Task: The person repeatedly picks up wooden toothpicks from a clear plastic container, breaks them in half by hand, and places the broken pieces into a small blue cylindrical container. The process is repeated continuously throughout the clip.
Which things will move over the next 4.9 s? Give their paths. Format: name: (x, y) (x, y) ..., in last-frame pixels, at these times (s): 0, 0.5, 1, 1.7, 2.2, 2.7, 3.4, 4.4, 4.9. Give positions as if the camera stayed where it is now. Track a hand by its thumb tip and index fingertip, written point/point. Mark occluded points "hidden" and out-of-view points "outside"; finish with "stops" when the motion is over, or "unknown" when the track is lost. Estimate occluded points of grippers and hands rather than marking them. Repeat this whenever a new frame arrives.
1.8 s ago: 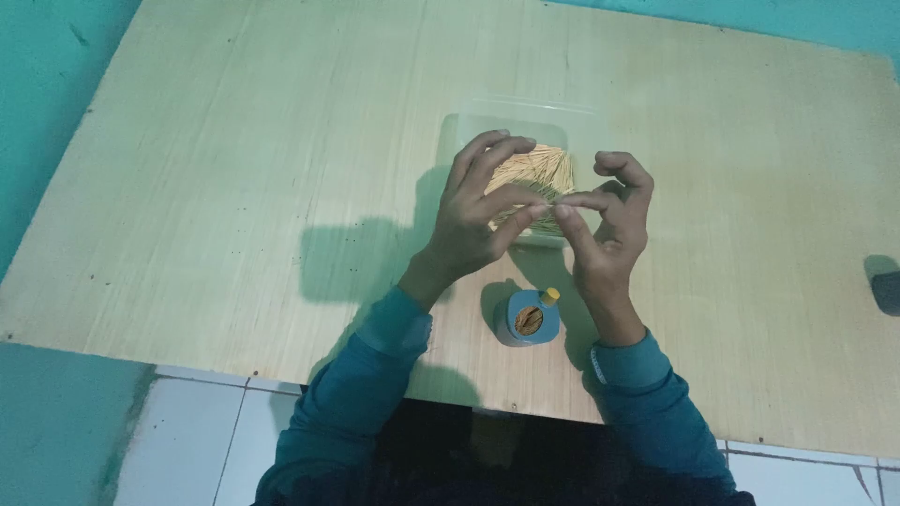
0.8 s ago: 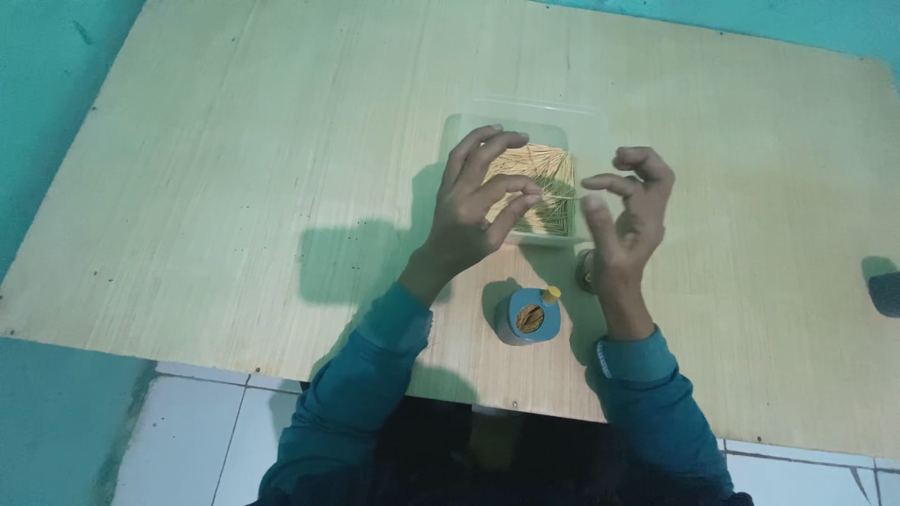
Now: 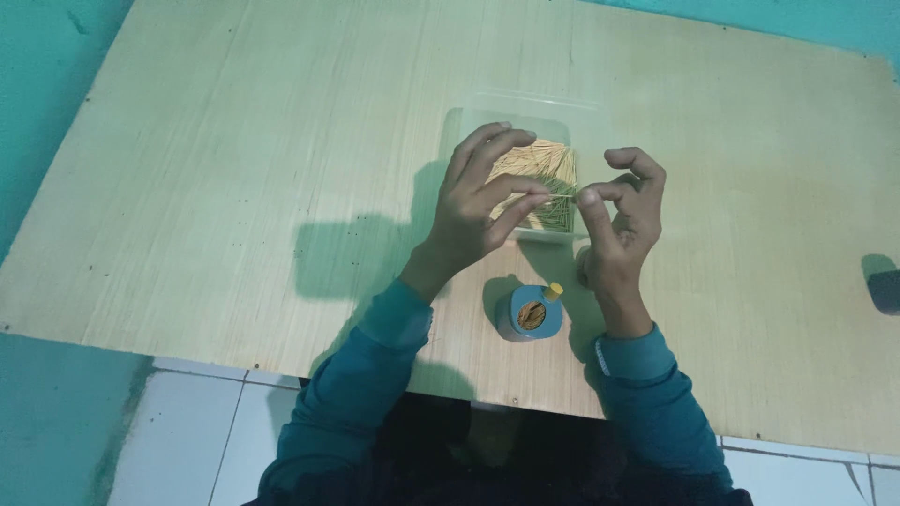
wooden toothpick: (562, 195) (567, 189) (577, 199) (554, 322) (548, 331) hidden hidden hidden hidden
left hand: (548, 194)/(546, 185) (535, 186)/(529, 161) (559, 203)/(555, 184) (565, 197)/(554, 197) (571, 196)/(562, 192) (568, 197)/(558, 195) (541, 177)/(537, 176) (562, 194)/(555, 182) (545, 173)/(540, 174)
right hand: (591, 192)/(582, 195) (600, 186)/(593, 193) (597, 198)/(604, 190) (566, 315)/(574, 314) (552, 323)/(562, 331) (545, 323)/(561, 333) (554, 189)/(559, 183) (572, 178)/(568, 174) (581, 171)/(582, 173)

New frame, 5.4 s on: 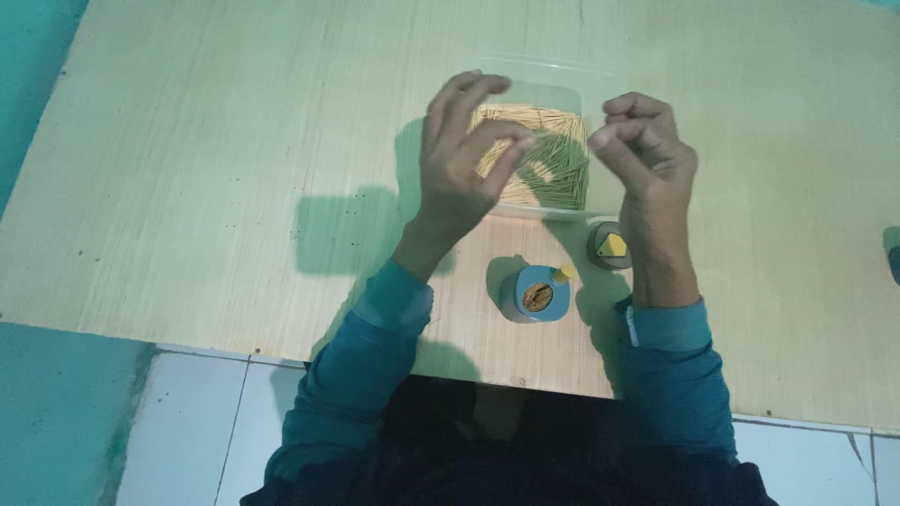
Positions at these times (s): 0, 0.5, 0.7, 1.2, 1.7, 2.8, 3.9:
wooden toothpick: (570, 136) (556, 153) (581, 133) (558, 166) (562, 175) (536, 316) (544, 311)
left hand: (526, 137)/(522, 135) (547, 150)/(538, 150) (513, 128)/(513, 126) (549, 168)/(555, 164) (558, 180)/(556, 171) (534, 319)/(528, 304) (521, 312)/(525, 302)
right hand: (593, 140)/(598, 145) (562, 150)/(566, 158) (608, 128)/(613, 141) (562, 162)/(566, 162) (576, 164)/(575, 176) (545, 315)/(554, 314) (559, 312)/(568, 312)

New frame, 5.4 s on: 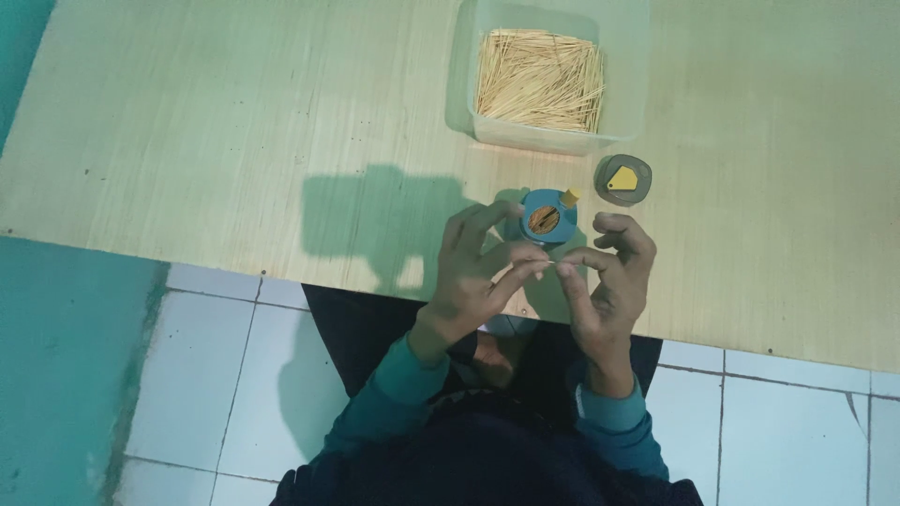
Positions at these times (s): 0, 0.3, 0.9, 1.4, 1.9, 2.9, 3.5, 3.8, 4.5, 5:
wooden toothpick: (554, 261) (564, 265) (551, 266) hidden hidden (566, 271) (565, 272) (600, 265) (567, 273) (562, 275)
left hand: (539, 259)/(544, 246) (542, 266)/(542, 256) (545, 273)/(541, 269) (550, 268)/(547, 265) (539, 263)/(539, 261) (547, 277)/(544, 269) (554, 281)/(547, 255) (523, 268)/(517, 259) (539, 272)/(538, 266) (537, 273)/(536, 267)
right hand: (561, 263)/(565, 262) (584, 261)/(586, 262) (562, 260)/(563, 261) (543, 268)/(554, 270) (536, 274)/(540, 268) (585, 262)/(588, 268) (584, 268)/(584, 271) (615, 264)/(614, 268) (602, 271)/(600, 270) (580, 278)/(589, 258)

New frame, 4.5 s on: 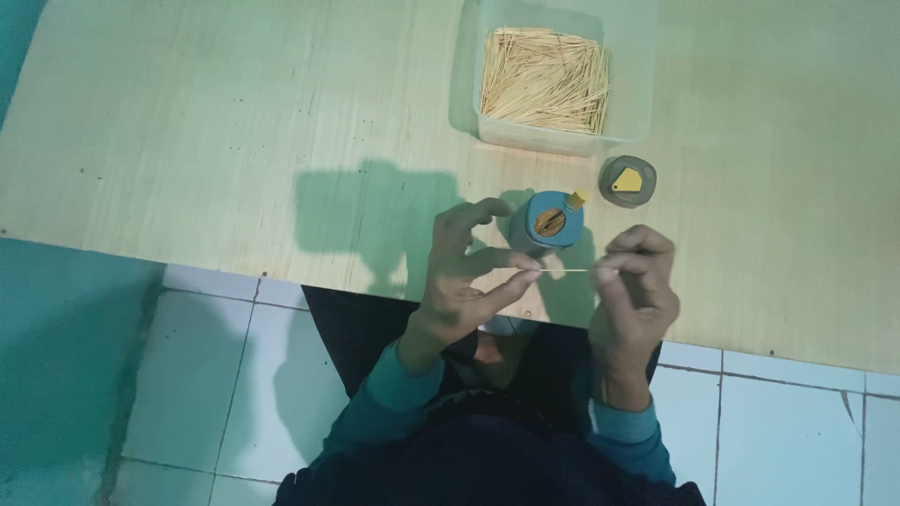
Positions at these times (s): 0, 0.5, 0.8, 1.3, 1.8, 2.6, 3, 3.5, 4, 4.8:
wooden toothpick: (565, 270) (561, 272) (554, 274) (579, 266) (572, 269) (567, 271) (576, 260) (573, 252) (573, 245) (571, 231)
left hand: (538, 269)/(537, 263) (535, 270)/(535, 264) (540, 277)/(542, 256) (503, 262)/(508, 253) (525, 273)/(524, 258) (543, 270)/(545, 257) (557, 260)/(559, 246) (553, 250)/(559, 241) (553, 242)/(558, 235) (553, 238)/(553, 225)
right hand: (600, 268)/(599, 267) (579, 275)/(587, 255) (568, 272)/(573, 271) (592, 266)/(595, 267) (589, 271)/(591, 272) (591, 270)/(590, 269) (609, 261)/(601, 260) (588, 254)/(591, 249) (591, 249)/(585, 236) (587, 230)/(585, 233)

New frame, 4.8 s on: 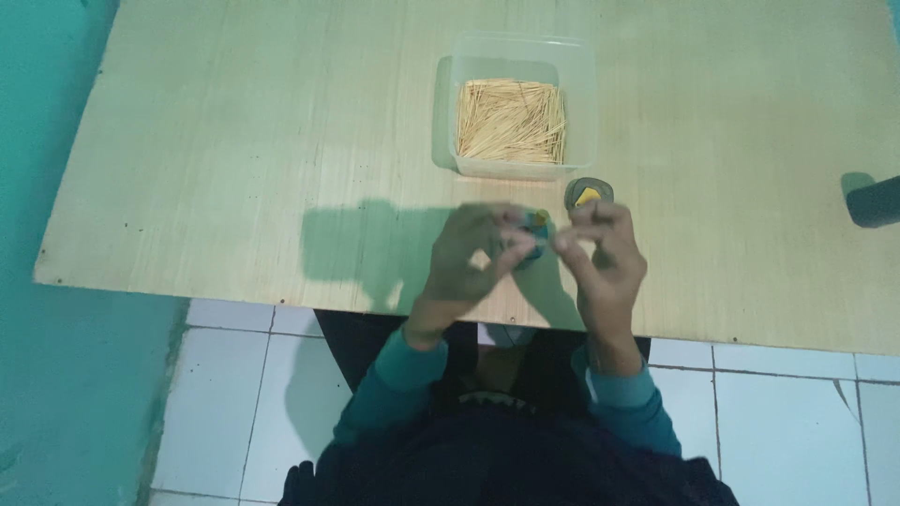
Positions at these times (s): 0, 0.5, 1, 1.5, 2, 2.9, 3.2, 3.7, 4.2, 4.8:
wooden toothpick: (546, 240) (535, 161) (540, 122) (540, 141) (532, 138) (538, 136) (534, 141) (544, 135) stops
left hand: (530, 248)/(528, 236) (526, 163)/(523, 155) (530, 126)/(530, 122) (529, 143)/(529, 135) (528, 145)/(529, 134) (529, 138)/(527, 131) (524, 143)/(520, 141) (530, 133)/(529, 131) (526, 130)/(525, 126) (533, 130)/(535, 121)
right hand: (560, 239)/(560, 241) (544, 166)/(551, 160) (545, 119)/(550, 116) (547, 139)/(551, 136) (547, 138)/(546, 138) (551, 134)/(550, 132) (545, 138)/(544, 139) (560, 133)/(557, 134) (570, 128)/(567, 130) (559, 130)/(555, 135)

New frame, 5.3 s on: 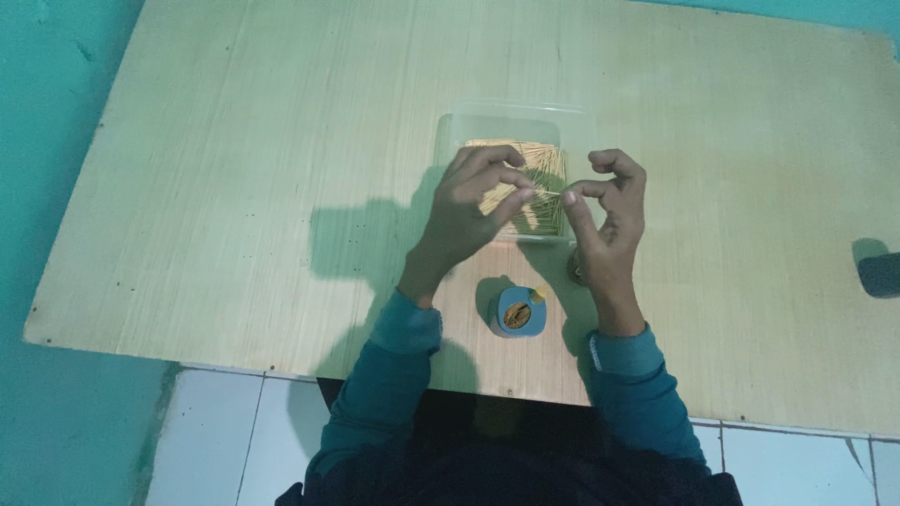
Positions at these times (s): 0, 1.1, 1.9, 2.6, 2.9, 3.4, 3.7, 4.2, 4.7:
right hand: (571, 193)/(568, 195) (562, 195)/(562, 192) (557, 197)/(556, 196) (555, 198)/(555, 196) (561, 195)/(562, 193) (582, 185)/(579, 185) (575, 187)/(572, 189) (581, 183)/(573, 182) (592, 183)/(586, 187)

